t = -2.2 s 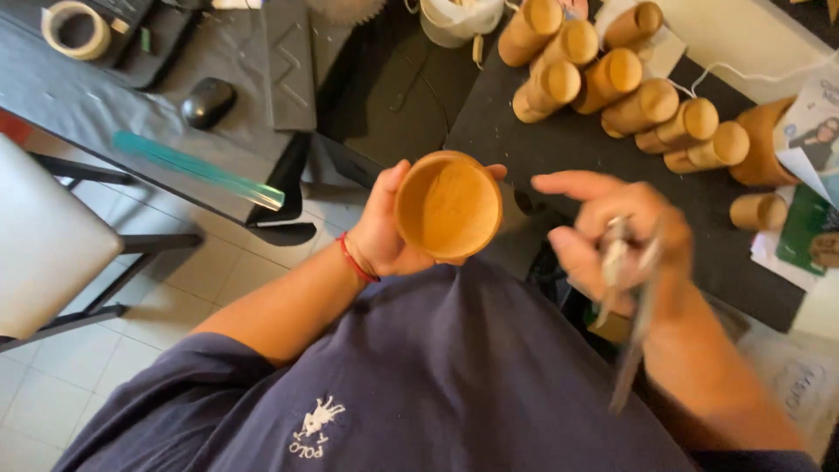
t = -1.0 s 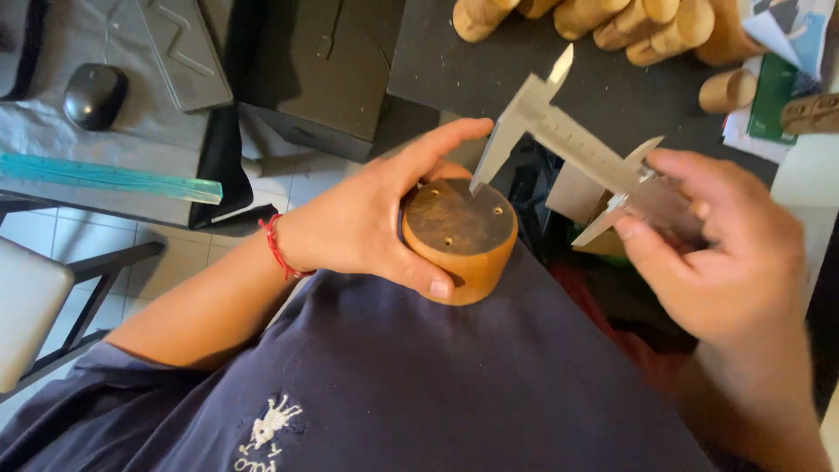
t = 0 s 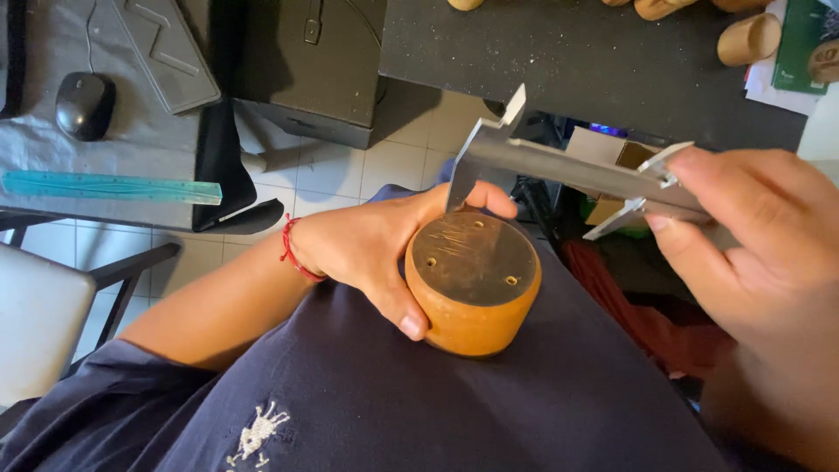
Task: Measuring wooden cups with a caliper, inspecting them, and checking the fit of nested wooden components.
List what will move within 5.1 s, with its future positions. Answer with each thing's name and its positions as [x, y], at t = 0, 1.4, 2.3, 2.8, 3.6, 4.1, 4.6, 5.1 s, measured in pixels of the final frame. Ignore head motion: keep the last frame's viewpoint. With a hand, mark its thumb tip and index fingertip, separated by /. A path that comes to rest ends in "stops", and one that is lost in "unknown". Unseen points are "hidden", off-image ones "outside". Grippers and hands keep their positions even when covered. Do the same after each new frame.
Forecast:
metal vernier caliper: [606, 180] [504, 234] [503, 233] [502, 247] [503, 246] [501, 250] [516, 299] [535, 352]
wooden cup with dark three-hole base: [472, 282] [465, 266] [466, 264] [466, 269] [473, 270] [469, 273] [475, 285] [486, 299]
left hand: [413, 337]/[509, 216] [372, 211]/[476, 194] [364, 208]/[477, 196] [373, 234]/[472, 201] [382, 233]/[479, 202] [385, 234]/[472, 202] [446, 375]/[470, 165] [459, 362]/[494, 210]
right hand: [662, 199]/[680, 159] [582, 212]/[559, 203] [581, 213]/[554, 206] [571, 228]/[561, 224] [570, 222]/[556, 217] [558, 236]/[557, 222] [610, 287]/[575, 266] [616, 310]/[603, 325]

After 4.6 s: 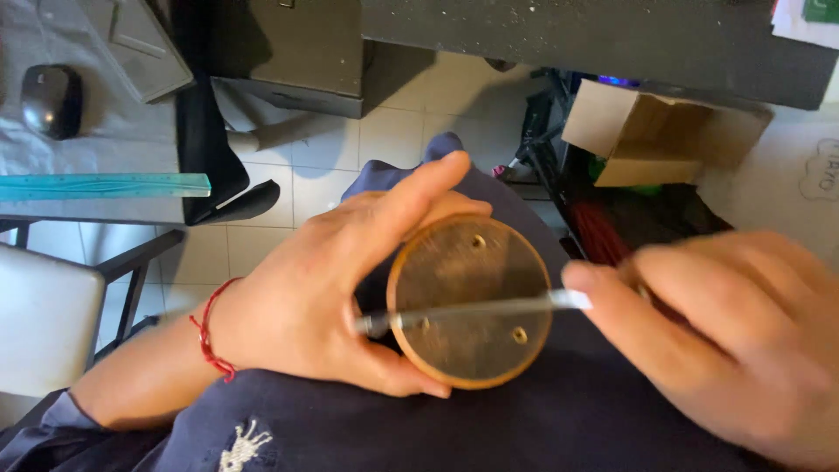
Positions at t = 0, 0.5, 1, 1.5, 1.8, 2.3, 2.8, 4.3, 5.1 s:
metal vernier caliper: [518, 307] [540, 360] [550, 341] [551, 345] [548, 345] [544, 341] [546, 346] [495, 229] [653, 132]
wooden cup with dark three-hole base: [469, 302] [480, 325] [495, 298] [498, 311] [491, 305] [491, 310] [492, 316] [464, 273] [570, 231]
left hand: [444, 394]/[457, 166] [454, 391]/[486, 224] [420, 402]/[520, 326] [335, 445]/[489, 245] [347, 341]/[483, 207] [357, 354]/[492, 227] [355, 362]/[494, 241] [382, 220]/[453, 184] [549, 267]/[563, 163]
right hand: [622, 291]/[582, 270] [629, 310]/[615, 335] [629, 293]/[620, 317] [658, 356]/[640, 309] [652, 350]/[630, 310] [646, 340]/[624, 312] [643, 335]/[620, 324] [581, 215]/[542, 193] [727, 172]/[734, 103]

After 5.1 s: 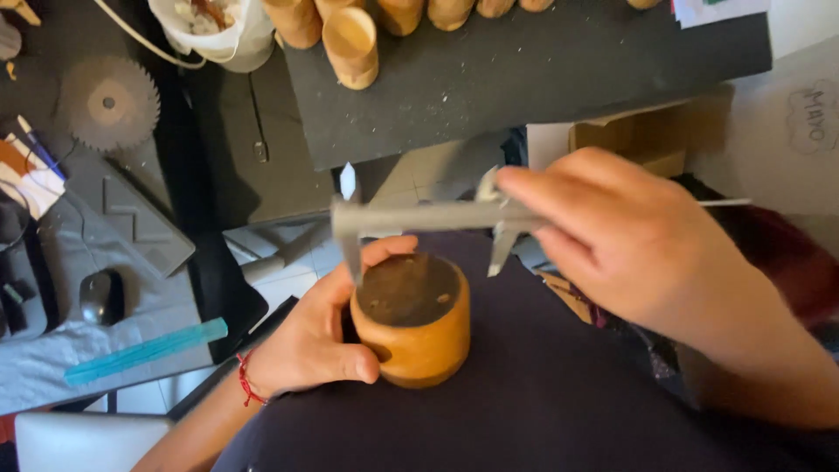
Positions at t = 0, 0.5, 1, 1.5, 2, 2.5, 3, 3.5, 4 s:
metal vernier caliper: [465, 215] outside outside outside [726, 10] [718, 11] [716, 10] [712, 6] [695, 16]
wooden cup with dark three-hole base: [412, 319] [572, 100] outside outside outside outside outside stops
left hand: [367, 367]/[415, 256] [552, 155]/[560, 63] outside outside outside outside outside outside outside
right hand: [545, 223]/[506, 180] [765, 58]/[772, 13] [738, 55]/[746, 20] [726, 65]/[730, 34] [720, 72]/[716, 47] [715, 72]/[710, 48] [713, 71]/[711, 45] [710, 69]/[709, 42] [696, 75]/[694, 51]

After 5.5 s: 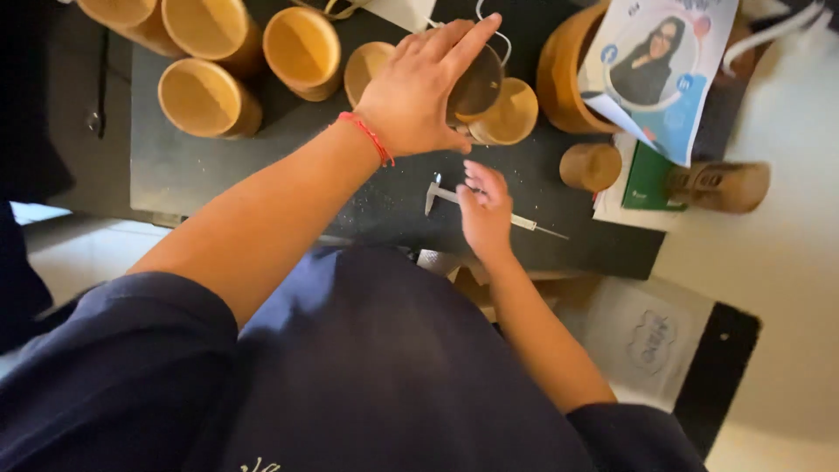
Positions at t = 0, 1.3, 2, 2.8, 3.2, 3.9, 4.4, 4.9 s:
wooden cup with dark three-hole base: [472, 81] [210, 366] [117, 462] [71, 418] [21, 445] [65, 393] [37, 407] [50, 416]
pale wooden cup with dark streak: hidden [390, 454] [263, 457] [252, 350] [242, 355] [193, 281] [198, 305] [215, 332]
left hand: [462, 145]/[491, 17] [139, 468]/[212, 279] outside/[112, 414] outside/[35, 383] outside outside/[57, 323] outside outside
right hand: [464, 188]/[466, 166] outside/[431, 418] outside/[223, 435] outside/[132, 378] outside/[69, 410] outside outside outside

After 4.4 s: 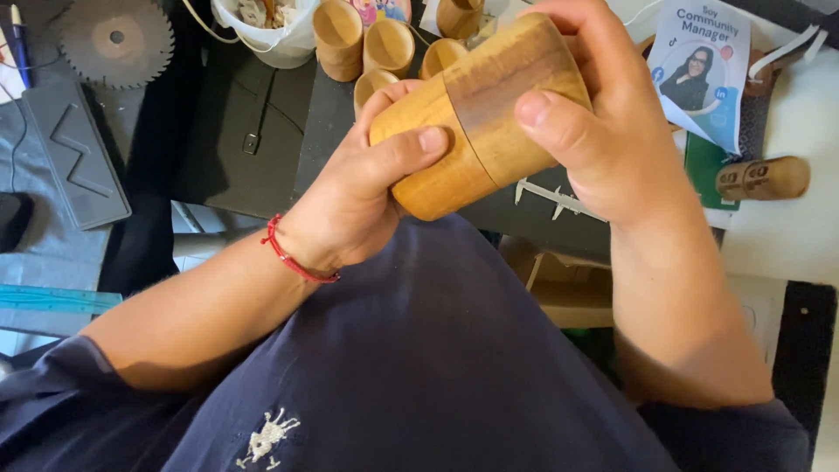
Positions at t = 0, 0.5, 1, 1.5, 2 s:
wooden cup with dark three-hole base: [430, 149] [432, 156] [426, 151] [437, 218] [454, 214]
pale wooden cup with dark streak: [516, 98] [522, 108] [508, 106] [567, 245] [617, 235]
left hand: [434, 138]/[436, 97] [444, 148]/[434, 104] [430, 131]/[429, 106] [425, 224]/[449, 178] [457, 234]/[449, 173]
right hand: [525, 105]/[522, 29] [532, 119]/[530, 29] [509, 109]/[512, 45] [607, 260]/[566, 219] [639, 254]/[593, 198]

